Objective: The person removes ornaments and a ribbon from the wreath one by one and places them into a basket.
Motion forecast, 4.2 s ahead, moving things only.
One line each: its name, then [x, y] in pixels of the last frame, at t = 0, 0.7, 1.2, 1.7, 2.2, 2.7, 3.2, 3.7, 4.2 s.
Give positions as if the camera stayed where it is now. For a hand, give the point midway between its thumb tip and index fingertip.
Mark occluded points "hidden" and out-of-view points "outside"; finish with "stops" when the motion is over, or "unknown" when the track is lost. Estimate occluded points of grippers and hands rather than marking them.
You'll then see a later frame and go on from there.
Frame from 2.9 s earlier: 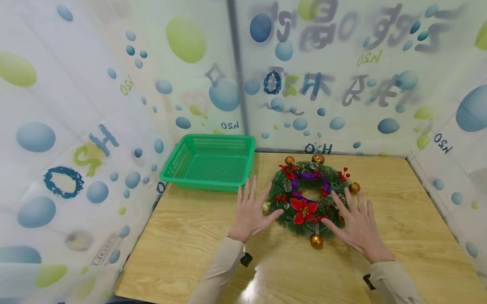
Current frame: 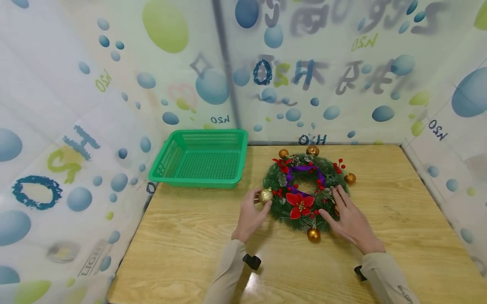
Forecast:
glittery pale gold ball ornament: [266, 196] [265, 190] [256, 178] [240, 169] [224, 163] [212, 159] [205, 156] [199, 156] [205, 163]
left hand: [263, 195] [263, 190] [252, 179] [238, 168] [221, 162] [209, 158] [204, 154] [196, 155] [192, 154]

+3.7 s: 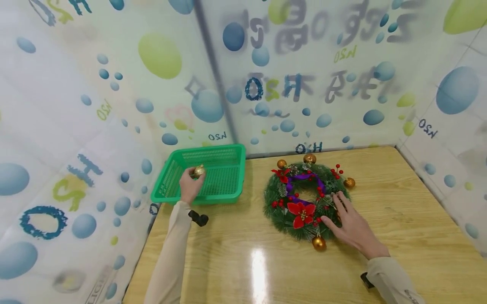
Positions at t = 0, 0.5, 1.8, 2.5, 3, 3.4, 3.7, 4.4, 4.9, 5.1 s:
glittery pale gold ball ornament: [199, 171] [205, 178] [211, 179] stops
small orange-gold ball ornament: [319, 243] [319, 243] [319, 243] [319, 243] [319, 243] [319, 241] [317, 240] [307, 241] [302, 240] [298, 240]
left hand: [196, 171] [192, 171] [230, 178] [257, 199] [267, 207] [270, 210] [271, 210] [266, 204] [264, 200] [264, 198]

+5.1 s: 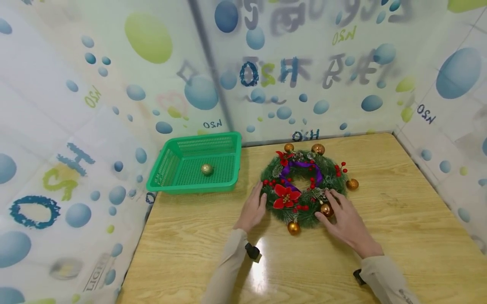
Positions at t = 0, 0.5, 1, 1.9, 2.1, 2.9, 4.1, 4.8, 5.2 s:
small orange-gold ball ornament: [294, 228] [290, 227] [288, 227] [288, 226] [286, 226] [276, 219] [268, 216] stops
left hand: [260, 187] [260, 183] [258, 184] [268, 201] [267, 200] [263, 191] [259, 184] [257, 197] [264, 206]
right hand: [318, 202] [316, 204] [318, 202] [331, 197] [331, 198] [328, 205] [323, 215] [336, 198] [335, 191]

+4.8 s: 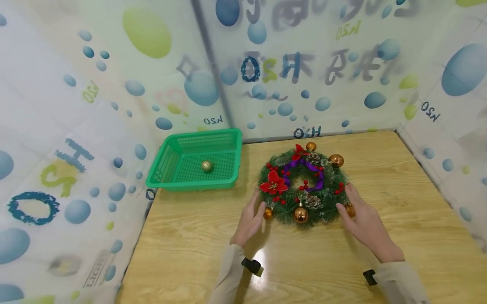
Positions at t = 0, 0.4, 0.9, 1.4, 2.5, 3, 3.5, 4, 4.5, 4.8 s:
small orange-gold ball ornament: [268, 214] [267, 212] [267, 212] [268, 212] [265, 192] [242, 174] [230, 167] [214, 163] [202, 158] [200, 157]
left hand: [257, 195] [264, 204] [266, 210] [266, 211] [265, 190] [241, 174] [227, 166] [210, 161] [198, 157] [196, 155]
right hand: [336, 196] [336, 189] [326, 195] [324, 196] stops

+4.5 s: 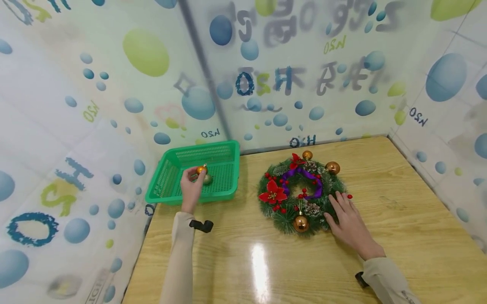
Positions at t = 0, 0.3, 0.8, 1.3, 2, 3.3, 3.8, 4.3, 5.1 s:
small orange-gold ball ornament: [201, 170] [199, 169] [191, 169] [191, 173] [206, 191] stops
left hand: [197, 169] [195, 167] [187, 168] [184, 171] [191, 169] [236, 177] [249, 188] [257, 198] [265, 209]

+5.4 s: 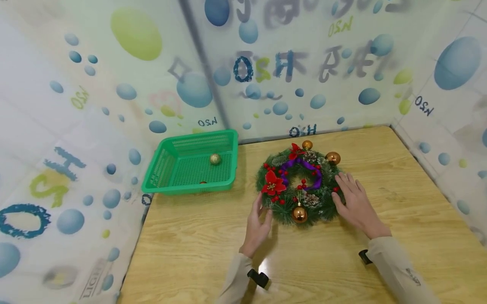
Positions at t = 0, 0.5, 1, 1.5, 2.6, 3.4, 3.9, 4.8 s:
left hand: [263, 201] [264, 202] [263, 198] [260, 193] [257, 183] [257, 175] [260, 189] [265, 196]
right hand: [329, 185] [328, 185] [329, 187] [328, 191] [323, 199] [319, 204] [333, 194] [337, 189]

